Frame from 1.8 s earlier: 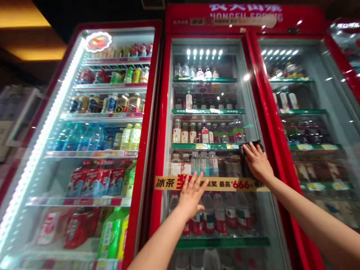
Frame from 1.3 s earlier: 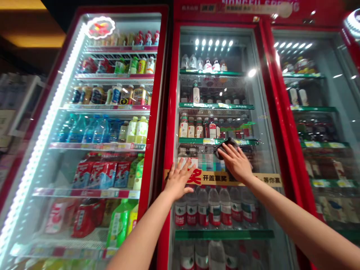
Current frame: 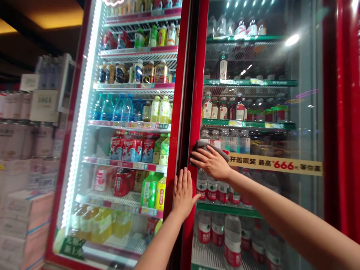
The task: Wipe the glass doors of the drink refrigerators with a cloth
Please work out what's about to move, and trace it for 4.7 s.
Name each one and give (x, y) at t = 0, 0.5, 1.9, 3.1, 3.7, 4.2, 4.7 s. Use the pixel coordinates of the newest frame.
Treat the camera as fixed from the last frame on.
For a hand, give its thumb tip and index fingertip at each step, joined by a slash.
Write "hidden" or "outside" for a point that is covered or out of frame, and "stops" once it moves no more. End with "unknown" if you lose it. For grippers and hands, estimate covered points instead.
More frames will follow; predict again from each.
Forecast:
dark gray cloth: (211, 151) (242, 156) (333, 144) (329, 115) (285, 120) (266, 115) (254, 93)
left hand: (198, 191)/(191, 171) (208, 186)/(207, 164) unknown
right hand: (202, 167)/(190, 160) (237, 167)/(229, 155) (331, 151)/(317, 138) (322, 127)/(313, 112) (291, 130)/(281, 115) (263, 127)/(255, 113) (253, 103)/(243, 92)

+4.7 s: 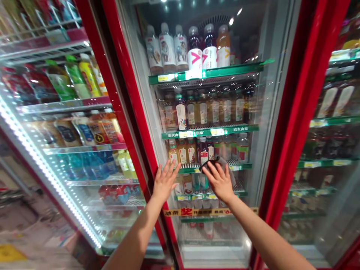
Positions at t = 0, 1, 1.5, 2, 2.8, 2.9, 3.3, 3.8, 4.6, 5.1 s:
dark gray cloth: (215, 167) (187, 173) (169, 170) (158, 142) (180, 210) (179, 198) (193, 160) (207, 164) (227, 180) (257, 165)
left hand: (177, 185)/(181, 165) (157, 192)/(157, 173) (145, 177)/(143, 163) (147, 177)/(140, 160) (157, 216)/(157, 199) (157, 210)/(156, 194) (158, 192)/(156, 176) (172, 192)/(177, 181) (198, 185)/(206, 177) (213, 177)/(221, 167)
right hand: (213, 180)/(205, 170) (183, 184)/(171, 178) (164, 182)/(152, 180) (151, 156)/(139, 149) (178, 217)/(169, 217) (176, 207)/(166, 206) (188, 172)/(180, 162) (200, 173)/(194, 163) (226, 182)/(232, 170) (255, 170)/(260, 153)

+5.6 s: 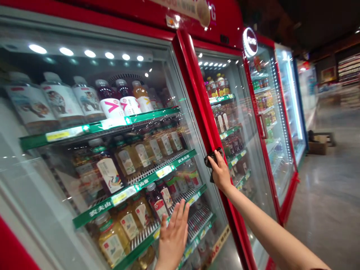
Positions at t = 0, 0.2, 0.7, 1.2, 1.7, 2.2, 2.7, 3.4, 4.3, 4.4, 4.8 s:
dark gray cloth: (214, 161) (204, 126) (220, 177) (202, 155) (201, 159) (189, 152) (190, 163) (138, 191) (106, 199) (88, 216) outside
left hand: (187, 221)/(189, 204) (185, 214)/(186, 198) unknown
right hand: (216, 165)/(207, 154) (204, 135)/(196, 124) (222, 184)/(214, 174) (199, 163)/(198, 149) (195, 169)/(195, 155) (186, 163)/(182, 149) (184, 172)/(183, 158) (132, 208)/(113, 200) (93, 220)/(71, 209) (71, 240)/(40, 230) outside

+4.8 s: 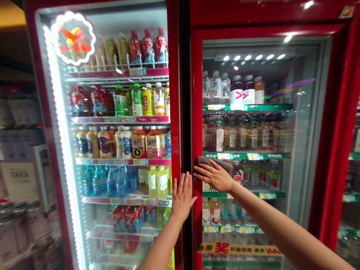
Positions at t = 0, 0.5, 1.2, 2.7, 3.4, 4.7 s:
dark gray cloth: (211, 167) (205, 97) (211, 161) (255, 143) (295, 116) (325, 123)
left hand: (197, 196)/(192, 176) (200, 179)/(197, 160) (199, 193)/(189, 172) (224, 166)/(223, 146) (252, 163)/(255, 142) (276, 155)/(284, 138)
right hand: (205, 181)/(194, 174) (193, 109)/(187, 104) (203, 174)/(192, 167) (244, 148)/(238, 137) (285, 126)/(283, 113) (316, 130)/(313, 115)

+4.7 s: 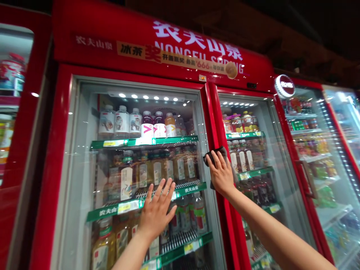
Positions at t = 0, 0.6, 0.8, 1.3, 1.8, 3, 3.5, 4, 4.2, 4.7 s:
dark gray cloth: (215, 160) (212, 149) (208, 134) (193, 145) (183, 150) (89, 161) (68, 170) (63, 158) (82, 124) (114, 123)
left hand: (179, 205)/(177, 185) (178, 205)/(176, 185) (178, 206)/(175, 186) (178, 208)/(175, 187) (171, 215)/(172, 193) (89, 215)/(57, 194) (65, 223)/(18, 206) (51, 220)/(12, 200) (62, 213)/(32, 190) (81, 191)/(59, 170)
right hand: (213, 167)/(205, 154) (204, 154)/(194, 145) (200, 142)/(190, 132) (186, 150)/(177, 144) (174, 160)/(167, 150) (69, 176)/(53, 169) (44, 187)/(32, 182) (37, 181)/(29, 167) (59, 137)/(59, 122) (98, 131)/(97, 118)

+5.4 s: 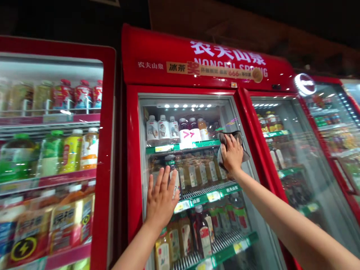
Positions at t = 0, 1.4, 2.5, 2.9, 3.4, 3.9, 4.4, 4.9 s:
dark gray cloth: (232, 148) (248, 115) (273, 172) (291, 221) (274, 150) (255, 103) (264, 108) (272, 107)
left hand: (179, 189)/(178, 172) (245, 169)/(244, 154) (253, 199)/(254, 180) (258, 209)/(260, 190) (273, 176)/(273, 159) (271, 148)/(273, 133) (272, 144)/(272, 129) (272, 144)/(274, 129)
right hand: (219, 146)/(221, 134) (243, 119)/(237, 115) (268, 182)/(257, 170) (291, 235)/(275, 222) (271, 151)/(261, 143) (252, 103)/(247, 96) (258, 112)/(255, 104) (264, 109)/(262, 102)

